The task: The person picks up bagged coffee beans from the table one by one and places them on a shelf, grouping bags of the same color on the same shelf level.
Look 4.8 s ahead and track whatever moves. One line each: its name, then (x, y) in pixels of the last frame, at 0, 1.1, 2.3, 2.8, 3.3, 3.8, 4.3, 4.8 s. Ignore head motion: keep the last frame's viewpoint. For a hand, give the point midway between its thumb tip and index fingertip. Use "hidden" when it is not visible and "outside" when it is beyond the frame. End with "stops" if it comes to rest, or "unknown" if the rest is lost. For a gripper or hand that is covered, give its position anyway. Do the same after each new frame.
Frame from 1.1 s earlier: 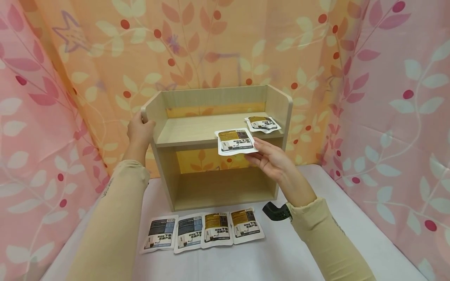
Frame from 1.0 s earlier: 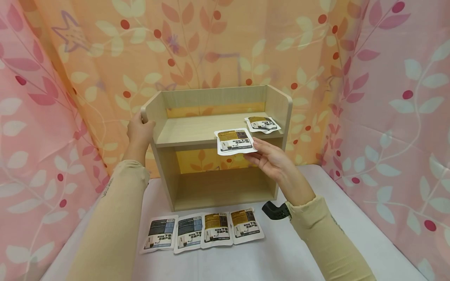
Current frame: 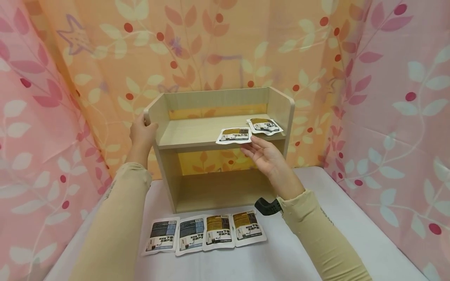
right hand: (250, 136) (249, 135) (247, 135) (256, 137) (268, 151) (273, 166) (276, 181) (279, 194)

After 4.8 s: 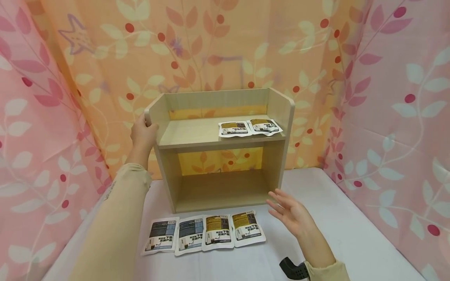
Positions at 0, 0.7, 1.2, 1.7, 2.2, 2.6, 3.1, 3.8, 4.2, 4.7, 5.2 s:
gold and white coffee bag: (247, 227) (247, 227) (247, 227) (247, 227) (247, 227) (246, 227) (247, 226) (250, 221) (249, 215) (248, 208) (246, 206)
right hand: (278, 194) (275, 211) (274, 217) (272, 221) (265, 231) (262, 234) (263, 234) (266, 230) (266, 223) (265, 216) (264, 213)

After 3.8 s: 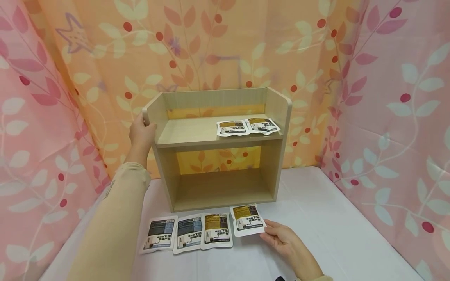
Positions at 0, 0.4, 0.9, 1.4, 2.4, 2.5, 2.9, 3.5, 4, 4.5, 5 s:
gold and white coffee bag: (247, 219) (247, 214) (246, 207) (244, 204) (241, 195) (242, 194) (241, 190) (238, 183) (237, 177) (236, 173) (234, 162)
right hand: (264, 228) (264, 221) (263, 214) (262, 211) (261, 202) (261, 202) (261, 198) (259, 190) (258, 185) (258, 181) (256, 170)

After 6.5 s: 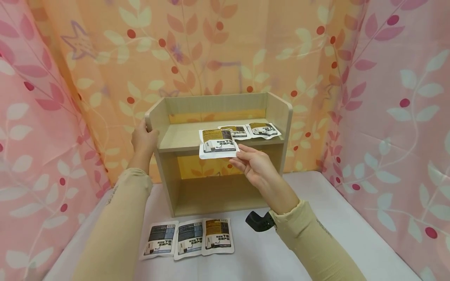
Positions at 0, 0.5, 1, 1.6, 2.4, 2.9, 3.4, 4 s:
gold and white coffee bag: (219, 143) (212, 135) (205, 133) (200, 133) (202, 132) (202, 133) stops
right hand: (237, 149) (229, 140) (221, 135) (215, 133) (218, 127) (217, 127) (220, 128) (221, 127)

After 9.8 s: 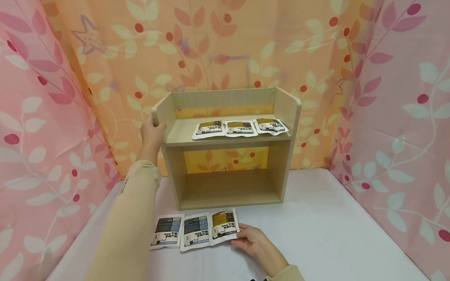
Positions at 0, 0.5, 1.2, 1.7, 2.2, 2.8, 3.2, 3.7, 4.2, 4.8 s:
gold and white coffee bag: (224, 226) (225, 226) (229, 222) (231, 219) (231, 216) (232, 210) (233, 206) (231, 202) (231, 199) (231, 193)
right hand: (236, 232) (238, 231) (243, 228) (245, 225) (246, 223) (248, 217) (249, 213) (248, 209) (249, 205) (248, 200)

